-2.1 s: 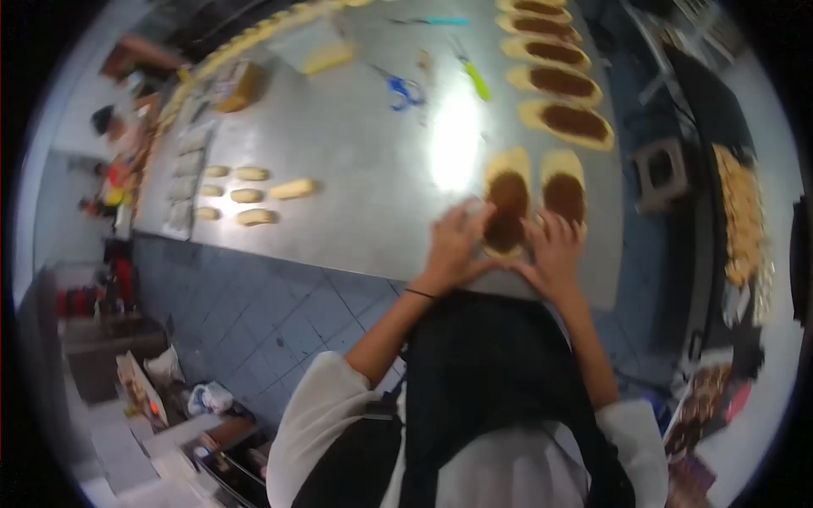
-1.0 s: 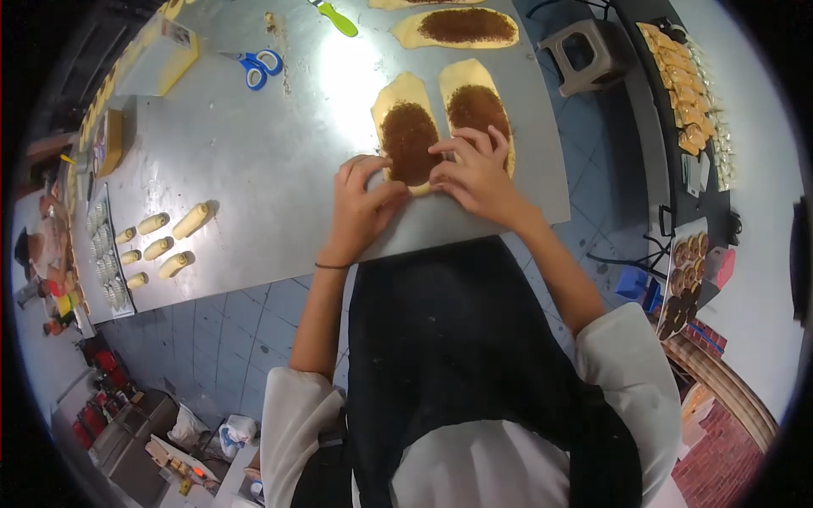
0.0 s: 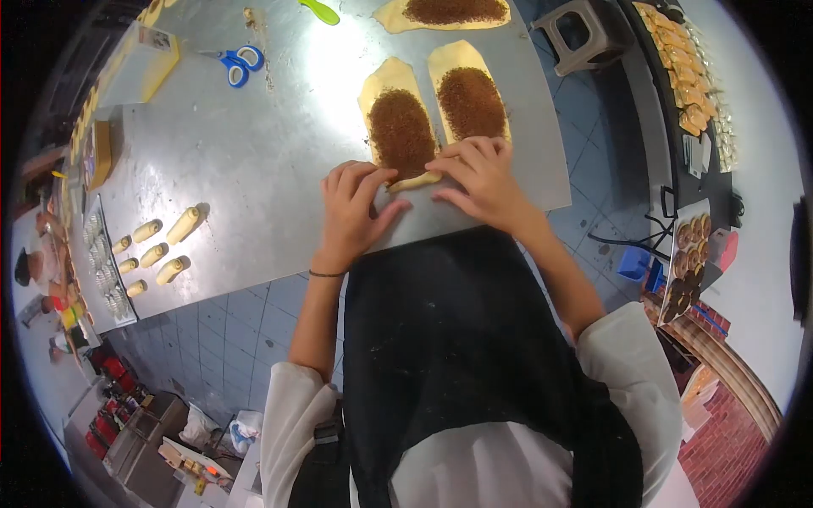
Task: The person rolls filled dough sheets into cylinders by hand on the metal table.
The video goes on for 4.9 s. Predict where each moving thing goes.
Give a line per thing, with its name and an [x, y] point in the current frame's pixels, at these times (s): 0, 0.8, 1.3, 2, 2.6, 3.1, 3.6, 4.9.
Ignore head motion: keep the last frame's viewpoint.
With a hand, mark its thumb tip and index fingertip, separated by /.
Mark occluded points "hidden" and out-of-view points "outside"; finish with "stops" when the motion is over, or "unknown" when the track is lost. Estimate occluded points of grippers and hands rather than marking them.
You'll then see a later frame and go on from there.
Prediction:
dough sheet with brown filling: [399, 126] [400, 132] [405, 145] [402, 140] [403, 140] [401, 138] [402, 137] [401, 129]
left hand: [399, 200]/[391, 179] [399, 198]/[395, 184] [392, 222]/[393, 213] [392, 205]/[382, 204] [382, 208]/[384, 200] [397, 196]/[387, 194] [393, 203]/[391, 196] [396, 184]/[399, 173]
right hand: [438, 193]/[432, 173] [439, 188]/[438, 176] [458, 215]/[461, 208] [441, 195]/[452, 189] [453, 198]/[450, 187] [429, 190]/[444, 182] [439, 193]/[438, 182] [433, 177]/[432, 169]

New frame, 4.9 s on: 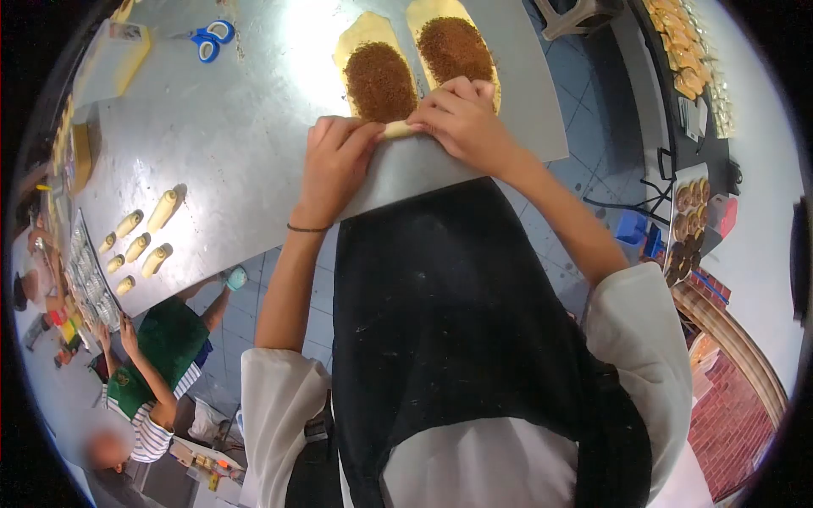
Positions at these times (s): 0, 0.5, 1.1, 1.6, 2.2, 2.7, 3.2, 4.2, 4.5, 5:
left hand: [377, 141]/[380, 128] [392, 139]/[397, 122] [386, 132]/[382, 110] [386, 128]/[384, 118] [357, 129]/[358, 100] [355, 137]/[353, 114] [380, 143]/[386, 121] [377, 119]/[382, 96] [365, 136]/[383, 115] [385, 144]/[380, 126]
right hand: [417, 130]/[416, 122] [414, 121]/[421, 116] [425, 133]/[421, 120] [412, 121]/[411, 110] [423, 118]/[415, 105] [420, 133]/[407, 112] [416, 140]/[404, 119] [402, 119]/[392, 94] [418, 114]/[400, 104] [418, 131]/[409, 122]

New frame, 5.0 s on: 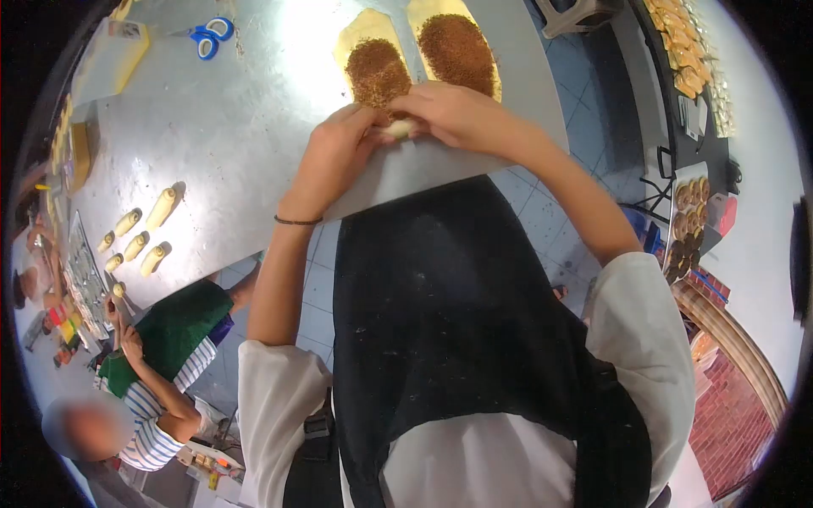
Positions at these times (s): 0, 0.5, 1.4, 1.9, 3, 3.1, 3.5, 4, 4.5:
dough sheet with brown filling: [379, 79] [376, 79] [378, 71] [373, 62] [375, 64] [374, 66] [374, 63] [373, 59] [370, 55]
left hand: [385, 141]/[380, 123] [374, 140]/[377, 104] [369, 122]/[371, 102] [376, 115]/[358, 68] [377, 118]/[382, 91] [380, 121]/[383, 94] [381, 123]/[382, 92] [367, 116]/[372, 79] [359, 105]/[357, 80]
right hand: [418, 128]/[409, 119] [421, 124]/[396, 108] [419, 113]/[406, 92] [410, 119]/[390, 70] [419, 105]/[411, 96] [420, 111]/[414, 103] [412, 106]/[396, 82] [413, 96]/[397, 74] [416, 73]/[396, 53]

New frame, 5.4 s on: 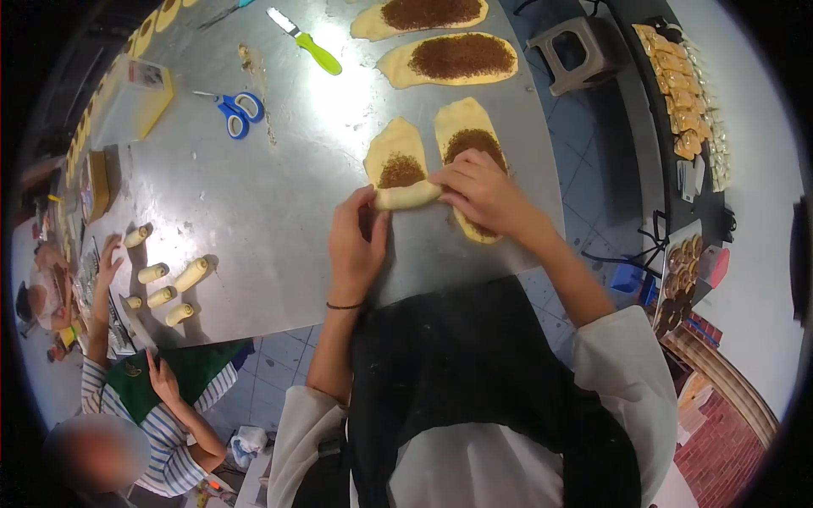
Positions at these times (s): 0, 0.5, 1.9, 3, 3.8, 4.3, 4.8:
left hand: [384, 215]/[363, 186] [374, 148]/[370, 143] [384, 143]/[382, 125] [381, 153]/[385, 138] [380, 156]/[385, 141] [363, 145]/[368, 130] [347, 138]/[344, 132]
right hand: [443, 199]/[435, 179] [400, 126]/[403, 119] [396, 129]/[403, 124] [417, 148]/[419, 137] [417, 140]/[421, 134] [411, 136]/[410, 126] [430, 137]/[415, 112]

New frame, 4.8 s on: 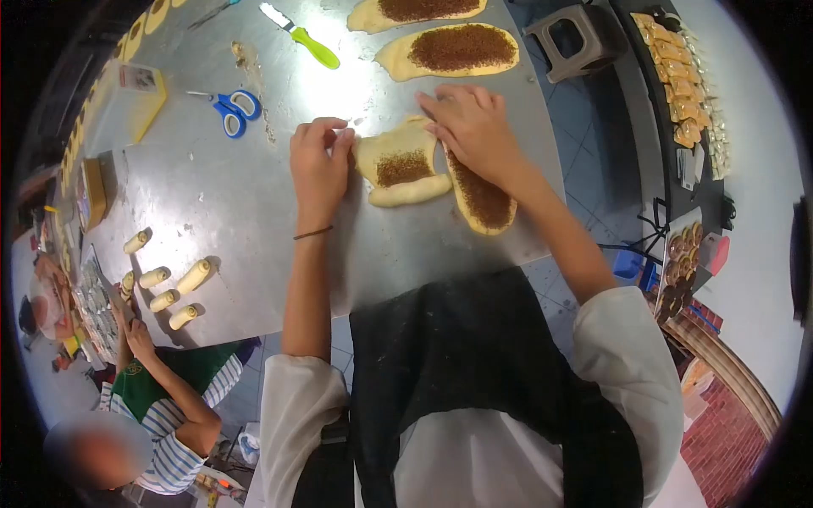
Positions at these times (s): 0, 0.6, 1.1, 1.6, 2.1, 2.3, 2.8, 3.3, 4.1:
dough sheet with brown filling: [403, 166] [402, 165] [399, 162] [403, 157] [399, 150] [398, 143] [397, 140] [396, 136] [393, 133]
left hand: [347, 133]/[344, 127] [384, 193]/[377, 182] [384, 196]/[385, 181] [390, 195]/[384, 157] [384, 175]/[376, 152] [380, 163]/[372, 135] [378, 160]/[372, 131] [378, 157]/[379, 128] [384, 148]/[375, 135]
right hand: [433, 130]/[417, 105] [436, 176]/[428, 127] [440, 182]/[433, 168] [432, 185]/[421, 131] [434, 162]/[420, 144] [433, 147]/[414, 121] [426, 147]/[410, 122] [419, 148]/[401, 122] [402, 138]/[403, 123]

